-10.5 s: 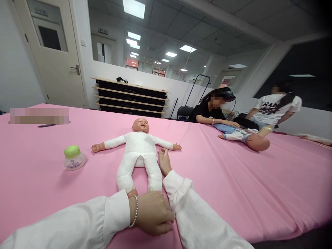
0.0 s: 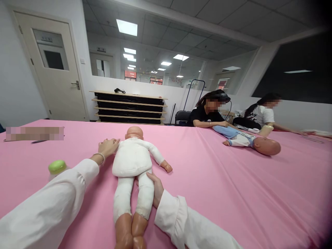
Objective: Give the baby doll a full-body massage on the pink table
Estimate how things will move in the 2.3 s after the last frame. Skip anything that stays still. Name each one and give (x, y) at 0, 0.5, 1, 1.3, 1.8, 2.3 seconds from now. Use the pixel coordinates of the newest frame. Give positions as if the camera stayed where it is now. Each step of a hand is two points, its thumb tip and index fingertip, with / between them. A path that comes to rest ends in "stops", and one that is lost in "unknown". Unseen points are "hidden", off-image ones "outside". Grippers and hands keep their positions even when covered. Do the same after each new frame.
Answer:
baby doll with white cloth body: (133, 160) (134, 161) (129, 160) (127, 157) stops
small clear bottle with green cap: (59, 172) (59, 172) (59, 172) (59, 172) (59, 171) (100, 180)
left hand: (120, 139)/(118, 144) (114, 147)/(112, 148) (116, 191)/(123, 178) (93, 170)/(88, 157) (74, 165)/(60, 155) (101, 178)/(105, 167)

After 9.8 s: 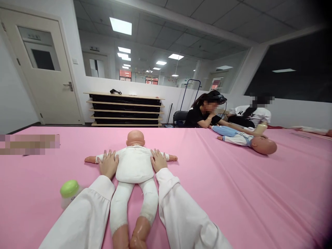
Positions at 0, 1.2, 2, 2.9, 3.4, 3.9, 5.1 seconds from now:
left hand: (117, 155)/(115, 150) (121, 155)/(121, 147) (110, 156)/(107, 153) (110, 158)/(108, 154) (110, 158)/(107, 152) (126, 206)/(136, 189) (139, 168)/(141, 158)
right hand: (152, 156)/(151, 150) (149, 155)/(146, 149) (160, 155)/(162, 152) (145, 213)/(135, 210) (142, 235)/(130, 224) (142, 231)/(132, 222) (136, 171)/(132, 159)

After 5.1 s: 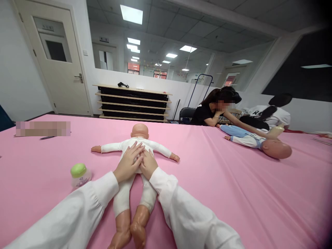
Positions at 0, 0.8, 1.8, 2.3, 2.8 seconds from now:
left hand: (142, 159)/(145, 150) (133, 167)/(133, 155) (126, 148)/(123, 142) (127, 154)/(128, 144) (129, 137)/(125, 133)
right hand: (139, 161)/(136, 150) (142, 166)/(143, 154) (156, 149)/(159, 144) (150, 157)/(148, 148) (150, 162)/(154, 154)

